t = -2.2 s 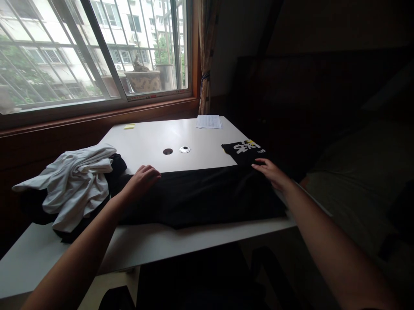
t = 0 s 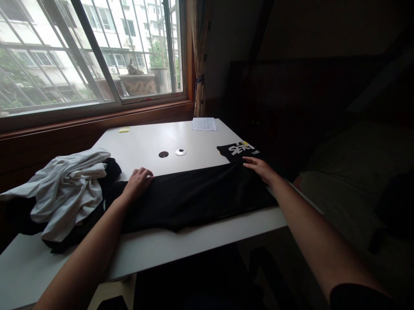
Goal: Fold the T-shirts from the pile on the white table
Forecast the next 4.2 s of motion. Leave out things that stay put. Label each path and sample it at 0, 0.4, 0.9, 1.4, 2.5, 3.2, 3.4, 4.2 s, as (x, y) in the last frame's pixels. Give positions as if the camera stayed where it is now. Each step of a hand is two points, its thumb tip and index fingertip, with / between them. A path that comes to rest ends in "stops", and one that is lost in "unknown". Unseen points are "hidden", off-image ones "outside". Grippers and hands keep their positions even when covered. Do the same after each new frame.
left hand: (153, 177)/(153, 178) (161, 186)/(167, 176) (161, 189)/(165, 177) (161, 189)/(164, 177) (140, 181)/(138, 174) (133, 186)/(134, 175) (128, 185)/(130, 174) (125, 184)/(130, 176)
right hand: (243, 164)/(242, 157) (254, 178)/(255, 162) (261, 189)/(259, 171) (235, 179)/(231, 169) (240, 171)/(241, 163) (241, 172)/(241, 164) (241, 173)/(240, 164) (158, 220)/(147, 205)

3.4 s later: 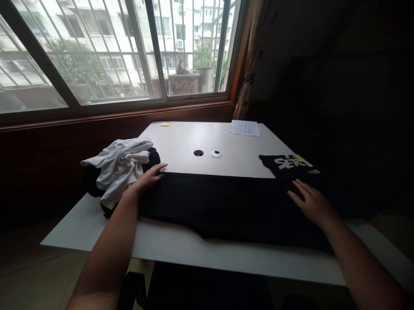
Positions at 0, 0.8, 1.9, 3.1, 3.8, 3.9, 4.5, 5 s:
left hand: (165, 175)/(168, 165) (163, 174)/(167, 168) (172, 189)/(171, 187) (181, 203)/(186, 193) (176, 184)/(177, 173) (176, 184)/(177, 173) (173, 182)/(171, 171) unknown
right hand: (291, 193)/(290, 181) (190, 218)/(181, 200) (197, 240)/(185, 220) (198, 262)/(183, 229) (207, 233)/(194, 209) (215, 211)/(206, 191) (278, 185)/(279, 177) (278, 183)/(283, 176)

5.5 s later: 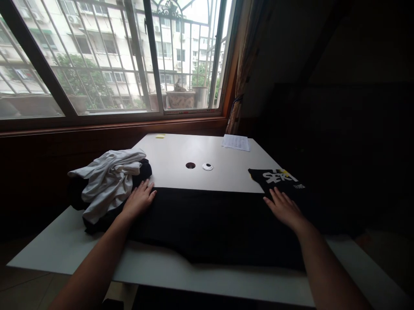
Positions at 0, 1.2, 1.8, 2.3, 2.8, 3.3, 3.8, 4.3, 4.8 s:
left hand: (154, 192)/(153, 184) (141, 187)/(145, 180) (162, 201)/(167, 191) (162, 200)/(166, 188) unknown
right hand: (266, 198)/(271, 191) (277, 197)/(288, 201) (277, 197)/(289, 201) (280, 196)/(288, 203) (280, 197)/(287, 207) stops

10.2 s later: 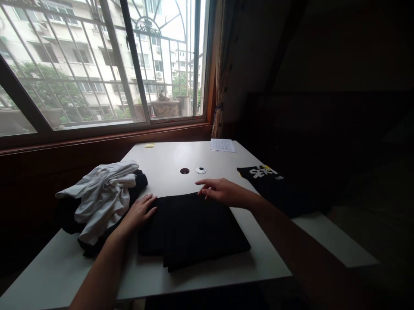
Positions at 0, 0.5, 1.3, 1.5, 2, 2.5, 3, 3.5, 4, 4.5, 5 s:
plain black T-shirt: (193, 228) (193, 228) (212, 212) (213, 211) (214, 210) (210, 208) (203, 213) (200, 216) stops
left hand: (155, 208)/(157, 197) (155, 208)/(157, 197) (163, 203)/(167, 200) (170, 203)/(174, 200) (197, 187)/(186, 181) (188, 180)/(184, 169) (169, 191)/(167, 181) (167, 187)/(170, 182) (197, 202)/(196, 190) (196, 201)/(195, 189) (181, 196)/(180, 186)
right hand: (203, 194)/(194, 187) (223, 206)/(215, 202) (211, 251)/(203, 235) (211, 239)/(205, 234) (221, 217)/(218, 215) (207, 214)/(201, 209) (175, 244)/(173, 240) (205, 217)/(197, 205) (217, 232)/(208, 213) (204, 201)/(203, 189) (222, 195)/(222, 184)

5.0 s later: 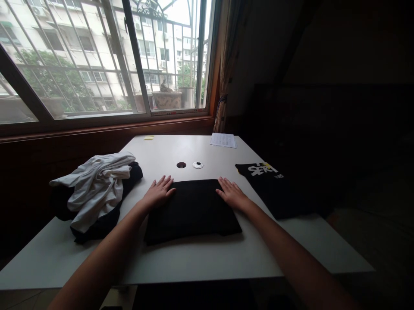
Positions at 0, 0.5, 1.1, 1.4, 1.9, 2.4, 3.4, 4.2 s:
plain black T-shirt: (192, 209) (184, 207) (180, 199) (181, 202) (202, 208) (205, 209) (201, 214) (203, 225)
left hand: (175, 189)/(175, 179) (156, 186)/(158, 178) (150, 187)/(155, 178) (154, 187)/(156, 180) (174, 200)/(178, 190) (174, 216)/(184, 205) (179, 199)/(181, 196) (177, 189)/(175, 185)
right hand: (217, 191)/(218, 180) (222, 189)/(220, 182) (215, 198)/(211, 197) (219, 194)/(218, 198) (229, 184)/(231, 178) (228, 185)/(231, 178) (215, 193)/(221, 179) (227, 224)/(229, 198)

